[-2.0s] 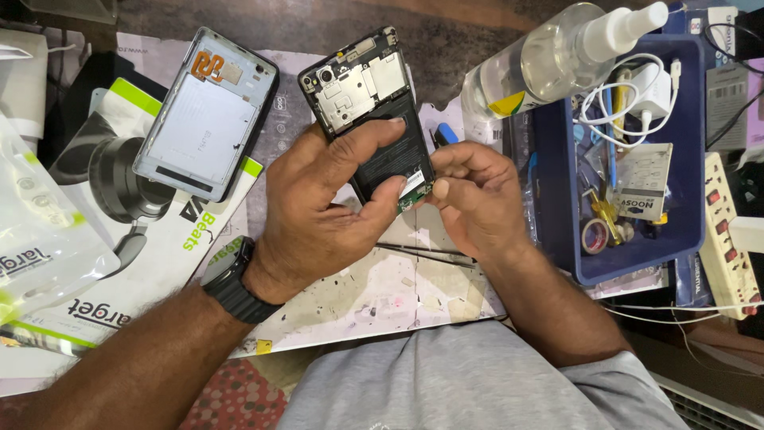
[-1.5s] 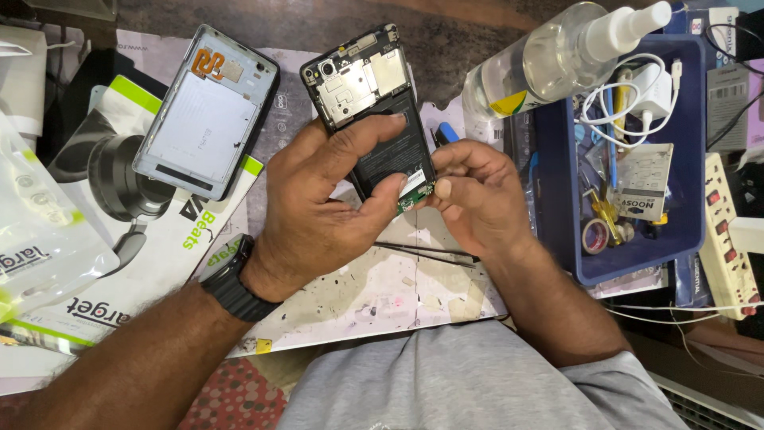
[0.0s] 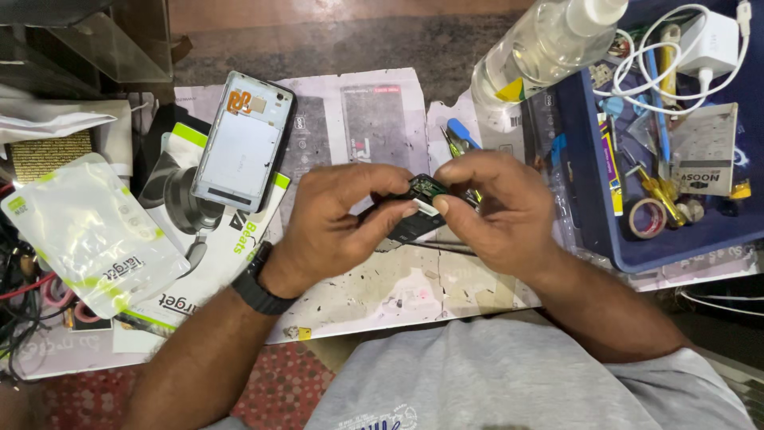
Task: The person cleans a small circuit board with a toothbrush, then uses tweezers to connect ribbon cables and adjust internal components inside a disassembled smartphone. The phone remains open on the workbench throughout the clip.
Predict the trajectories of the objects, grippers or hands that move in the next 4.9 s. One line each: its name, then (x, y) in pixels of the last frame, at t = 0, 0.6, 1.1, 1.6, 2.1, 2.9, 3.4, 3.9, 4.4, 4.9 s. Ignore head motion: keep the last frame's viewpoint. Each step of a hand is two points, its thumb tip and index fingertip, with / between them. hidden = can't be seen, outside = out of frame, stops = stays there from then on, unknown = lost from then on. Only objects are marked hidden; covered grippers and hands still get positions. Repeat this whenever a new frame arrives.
opened black smartphone: (406, 215) (421, 203) (419, 203) (400, 213) (401, 217) (403, 228) (394, 216) (394, 214) (403, 225) (402, 227)
left hand: (412, 209)/(406, 187) (419, 219)/(407, 208) (417, 222)/(404, 203) (412, 220)/(400, 200) (403, 211)/(398, 186) (401, 194)/(388, 153) (396, 210)/(384, 150) (397, 212)/(383, 150) (392, 204)/(376, 143) (391, 200)/(374, 135)
right hand: (441, 203)/(446, 177) (443, 201)/(435, 197) (446, 203)/(438, 200) (439, 208)/(464, 189) (433, 214)/(463, 189) (420, 195)/(435, 167) stops

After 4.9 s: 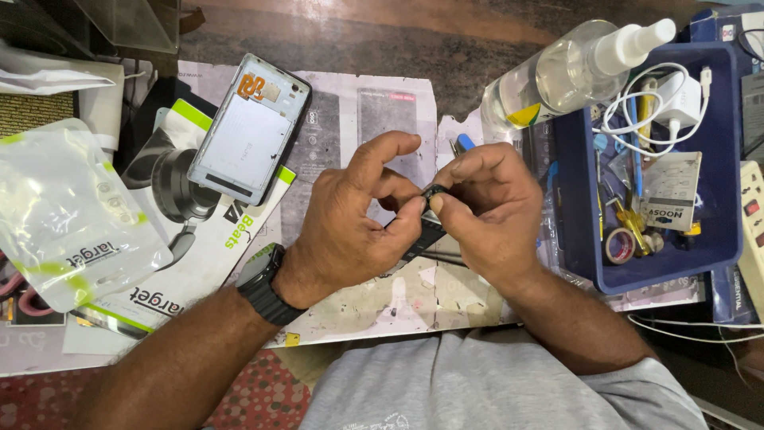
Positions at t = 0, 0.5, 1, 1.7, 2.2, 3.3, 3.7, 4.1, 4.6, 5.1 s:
opened black smartphone: (424, 232) (428, 231) (429, 230) (432, 230) (431, 229) (427, 211) (443, 217) (447, 212) (429, 215) (414, 215)
left hand: (417, 203)/(414, 136) (418, 209)/(419, 142) (419, 212)/(422, 144) (423, 216)/(427, 145) (419, 213)/(425, 150) (424, 213)/(427, 186) (439, 228)/(442, 203) (437, 225)/(444, 191) (425, 223)/(438, 159) (400, 212)/(416, 146)
right hand: (438, 198)/(459, 171) (440, 203)/(459, 177) (442, 208)/(457, 180) (443, 204)/(463, 177) (445, 204)/(463, 177) (464, 182)/(458, 154) (472, 208)/(462, 179) (478, 218)/(463, 183) (467, 201)/(467, 185) (463, 200)/(463, 169)

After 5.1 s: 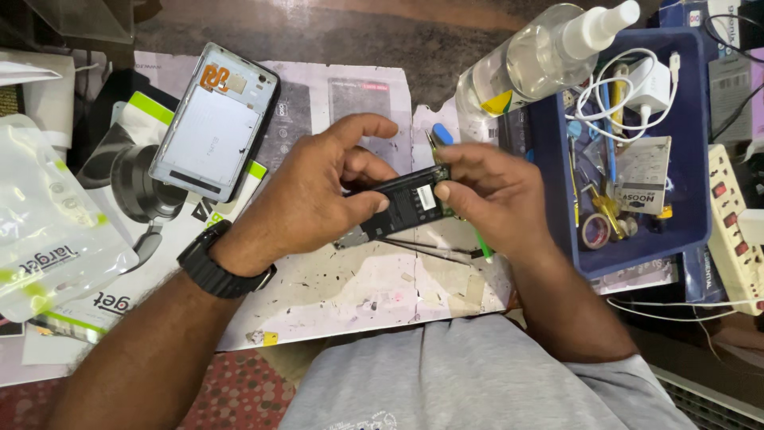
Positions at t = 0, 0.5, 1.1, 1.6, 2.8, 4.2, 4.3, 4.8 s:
opened black smartphone: (394, 207) (375, 121) (351, 131) (350, 126) (365, 117) (361, 106) stops
metal tweezers: (430, 250) (430, 250) (430, 250) (434, 252) (494, 183) (495, 168) stops
left hand: (378, 204)/(393, 136) (390, 166)/(389, 121) (373, 154)/(352, 97) (376, 154)/(340, 88) (388, 169)/(384, 104) (390, 164)/(381, 96) stops
right hand: (443, 190)/(442, 158) (447, 164)/(450, 141) (433, 192)/(422, 166) (454, 259)/(448, 233) (495, 183)/(476, 180) (490, 166)/(478, 171) stops

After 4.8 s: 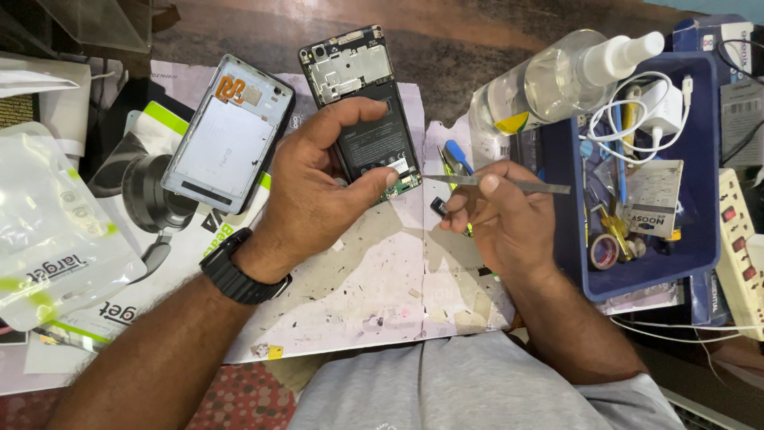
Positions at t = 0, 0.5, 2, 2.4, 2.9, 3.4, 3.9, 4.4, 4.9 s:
opened black smartphone: (361, 116) (363, 117) (359, 118) (363, 119) (381, 131) (382, 136) stops
metal tweezers: (497, 183) (496, 182) (495, 183) (513, 198) (495, 175) (488, 177) (486, 181) (482, 191) (481, 191)
left hand: (393, 177)/(380, 109) (394, 180)/(382, 111) (393, 178)/(379, 110) (397, 183)/(384, 115) (403, 194)/(399, 130) (402, 198)/(403, 133) stops
right hand: (490, 181)/(477, 188) (488, 179)/(475, 187) (495, 180)/(480, 186) (502, 189)/(477, 180) (449, 182)/(439, 186) (443, 188)/(436, 190) stops

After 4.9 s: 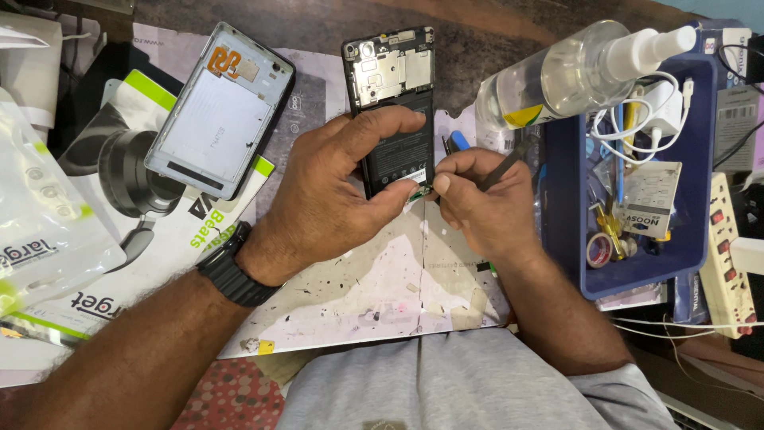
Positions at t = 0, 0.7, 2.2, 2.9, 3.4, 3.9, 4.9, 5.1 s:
left hand: (411, 186)/(417, 118) (411, 183)/(411, 114) (409, 187)/(405, 115) (412, 190)/(413, 131) stops

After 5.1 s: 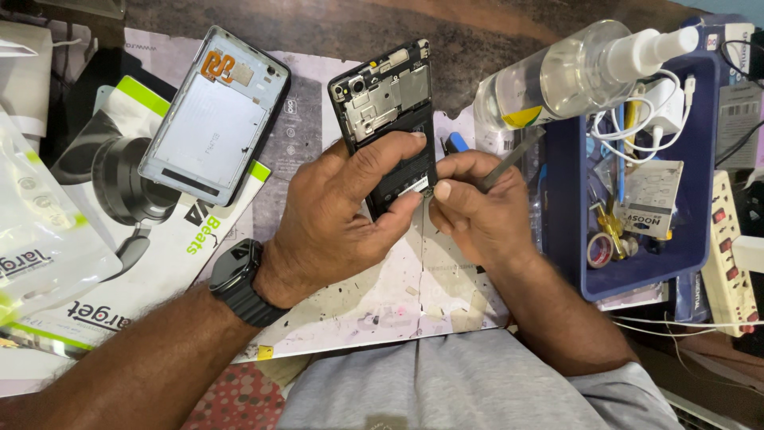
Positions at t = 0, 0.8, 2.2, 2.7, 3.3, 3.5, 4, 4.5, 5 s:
metal tweezers: (493, 176) (494, 178) (494, 181) (494, 181) (491, 183) (490, 182) (492, 181) (492, 180) (485, 160)
left hand: (414, 196)/(415, 136) (413, 195)/(410, 130) (413, 198)/(408, 128) (412, 201)/(409, 132) (414, 199)/(412, 136) (414, 199)/(412, 136) (413, 200)/(411, 137) (414, 200)/(413, 135) (410, 189)/(411, 115)
right hand: (445, 186)/(442, 173) (445, 188)/(441, 175) (444, 190)/(439, 179) (441, 189)/(439, 179) (441, 188)/(440, 178) (441, 189)/(439, 177) (442, 191)/(442, 176) (440, 191)/(441, 177) (433, 171)/(432, 159)

